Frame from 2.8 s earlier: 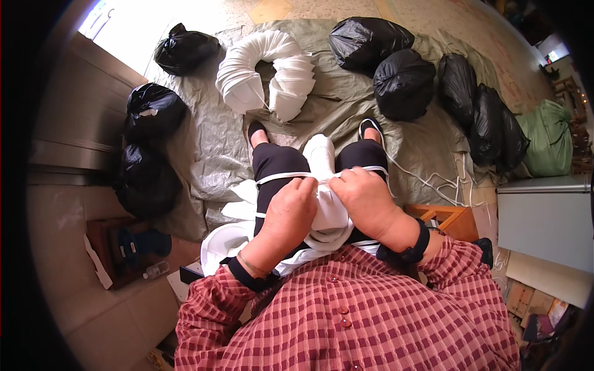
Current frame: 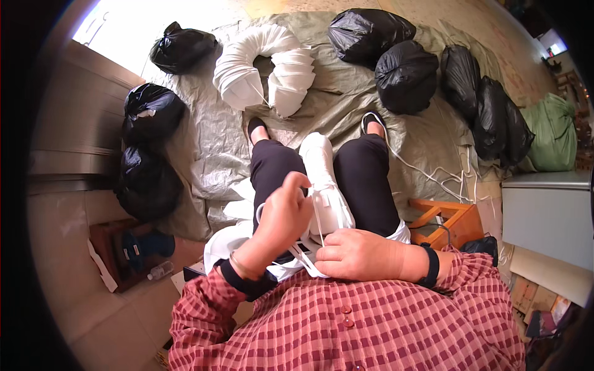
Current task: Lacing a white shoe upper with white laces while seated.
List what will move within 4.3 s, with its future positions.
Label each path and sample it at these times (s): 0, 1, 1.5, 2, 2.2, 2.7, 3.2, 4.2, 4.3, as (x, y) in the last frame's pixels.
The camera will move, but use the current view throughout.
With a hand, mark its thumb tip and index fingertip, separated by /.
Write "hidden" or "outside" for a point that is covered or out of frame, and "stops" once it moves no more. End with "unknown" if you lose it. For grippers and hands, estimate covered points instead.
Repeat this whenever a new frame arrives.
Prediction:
white shoelace: (316, 209) (334, 225) (334, 224) (310, 219) (329, 204) (337, 166) (326, 191) (322, 196) (323, 196)
left hand: (306, 199)/(307, 188) (335, 219)/(344, 201) (336, 221)/(345, 200) (308, 239)/(304, 236) (352, 248)/(347, 241) (278, 187)/(271, 154) (249, 196)/(260, 206) (295, 211)/(294, 209) (295, 210)/(295, 208)
right hand: (333, 270)/(331, 266) (339, 176)/(343, 175) (335, 179)/(343, 175) (330, 175)/(339, 169) (318, 177)/(335, 164) (362, 162)/(346, 172) (432, 177)/(435, 185) (352, 194)/(347, 189) (351, 196)/(346, 190)

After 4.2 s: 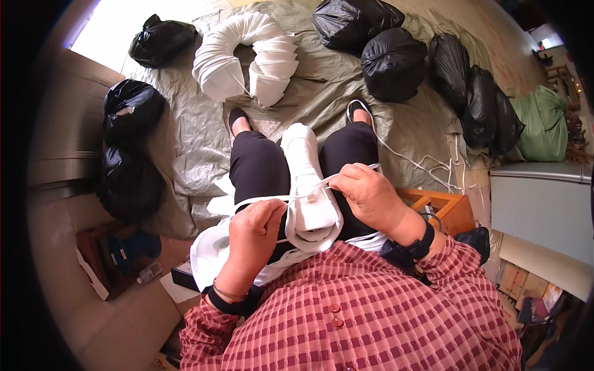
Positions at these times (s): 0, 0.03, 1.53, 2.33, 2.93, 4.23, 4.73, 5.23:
white shoe upper: (308, 185) (308, 186) (312, 187) (312, 185) (305, 190) (310, 182) (308, 184) (322, 199)
white shoelace: (309, 191) (309, 191) (315, 185) (312, 181) (305, 186) (309, 178) (307, 179) (328, 175)
left hand: (281, 208)/(280, 206) (281, 207)/(280, 204) (289, 194)/(287, 194) (287, 200)/(286, 190) (288, 195)/(293, 182) (300, 203)/(304, 194) (300, 202)/(303, 192) (319, 168)/(312, 169)
right hand: (340, 189)/(335, 184) (340, 190)/(334, 185) (341, 187)/(332, 185) (334, 200)/(337, 181) (322, 206)/(325, 208) (325, 199)/(328, 187) (323, 199)/(321, 188) (346, 206)/(337, 183)

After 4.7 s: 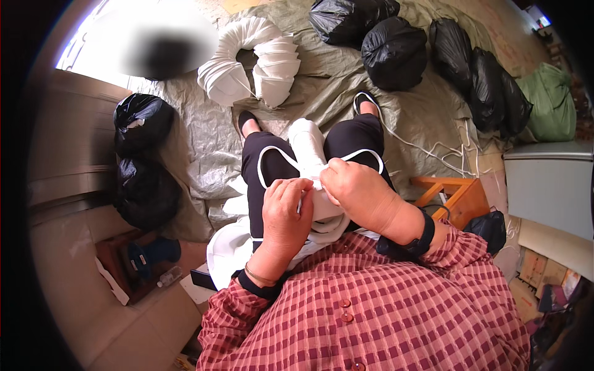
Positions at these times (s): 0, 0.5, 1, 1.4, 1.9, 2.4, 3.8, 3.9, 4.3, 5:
white shoe upper: (314, 176) (327, 189) (311, 182) (313, 178) (315, 172) (316, 180) stops
white shoelace: (313, 173) (331, 166) (294, 159) (310, 168) (322, 165) (303, 180) (325, 155) (328, 159) (323, 172) (320, 182)
left hand: (308, 196)/(309, 185) (322, 160)/(316, 161) outside (245, 104)/(244, 100) (307, 199)/(307, 190) (277, 177)/(276, 179) (318, 186)/(309, 194) (316, 182)/(306, 191) (309, 192)/(300, 196) (260, 213)/(259, 201)
right hand: (330, 191)/(327, 180) (352, 195)/(340, 173) (329, 192)/(322, 185) (335, 192)/(321, 182) (327, 186)/(322, 173) (310, 182)/(300, 162) (351, 155)/(341, 151) (360, 156)/(352, 153) (333, 111)/(318, 106) (479, 90)/(472, 78)

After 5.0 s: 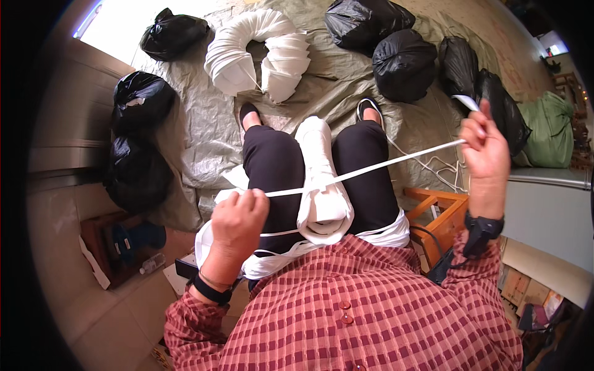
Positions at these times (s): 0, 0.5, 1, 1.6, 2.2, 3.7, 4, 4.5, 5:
white shoelace: (325, 183) (325, 184) (323, 188) (322, 185) (322, 183) (317, 187) (278, 225) (305, 136) (342, 181)
left hand: (258, 209)/(258, 196) (150, 181)/(155, 168) (245, 196)/(251, 190) (298, 199)/(298, 196) (305, 204)/(298, 194) (296, 187)/(299, 182) (82, 332)/(83, 325) (185, 92)/(190, 78) (310, 216)/(320, 225)
right hand: (485, 112)/(481, 99) (476, 121)/(471, 114) (361, 190)/(354, 182) (352, 194)/(342, 185) (346, 202)/(347, 183) (328, 199)/(337, 150) (323, 210)/(322, 156) (356, 173)/(345, 193) (421, 100)/(394, 118)

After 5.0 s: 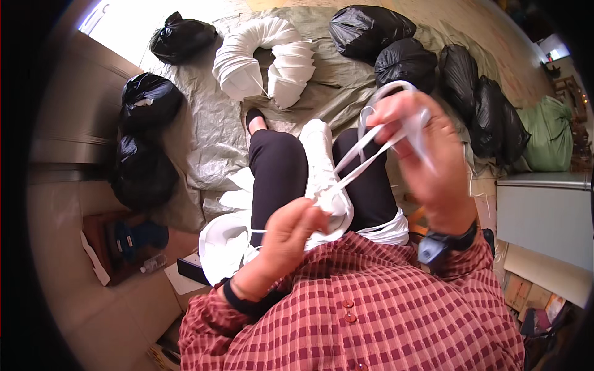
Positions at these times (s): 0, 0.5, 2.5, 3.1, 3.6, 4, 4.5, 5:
white shoe upper: (323, 180) (323, 180) (328, 182) (329, 171) (334, 170) (330, 184) (328, 192) (323, 182)
white shoelace: (348, 174) (328, 188) (328, 191) (325, 188) (327, 193) (281, 244) (302, 216) (310, 231)
left hand: (316, 210)/(325, 220) (149, 164)/(159, 166) (311, 217)/(318, 201) (317, 196)/(315, 198) (325, 193)/(323, 194) (141, 308)/(140, 306) (213, 199)/(225, 197) (193, 345)/(184, 312)
right hand: (420, 99)/(396, 114) (443, 117)/(435, 113) (347, 211)/(342, 198) (337, 189)/(330, 184) (330, 195)/(335, 175) (338, 209)/(337, 160) (344, 241)/(333, 238) (333, 194)/(341, 184)

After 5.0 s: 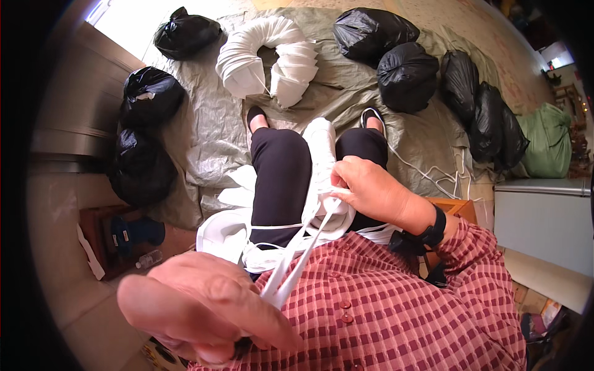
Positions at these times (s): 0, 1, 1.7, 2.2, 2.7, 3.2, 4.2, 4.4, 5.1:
white shoelace: (311, 227) (313, 218) (334, 155) (339, 192) (328, 196) (328, 198) (334, 195) stops
left hand: (194, 339)/(185, 305) (212, 308)/(208, 280) (214, 120)/(215, 90) (280, 204)/(289, 220) (223, 176)/(230, 178) (292, 215)/(297, 212) (310, 210)/(304, 212) (310, 212)/(302, 206) (310, 218)/(311, 214)
right hand: (333, 193)/(340, 184) (340, 192)/(335, 180) (365, 175)/(355, 186) (439, 132)/(428, 140) (391, 171)/(381, 164) (360, 209)/(354, 199) (351, 211)/(350, 202) (349, 213)/(358, 197) (329, 259)/(332, 257)

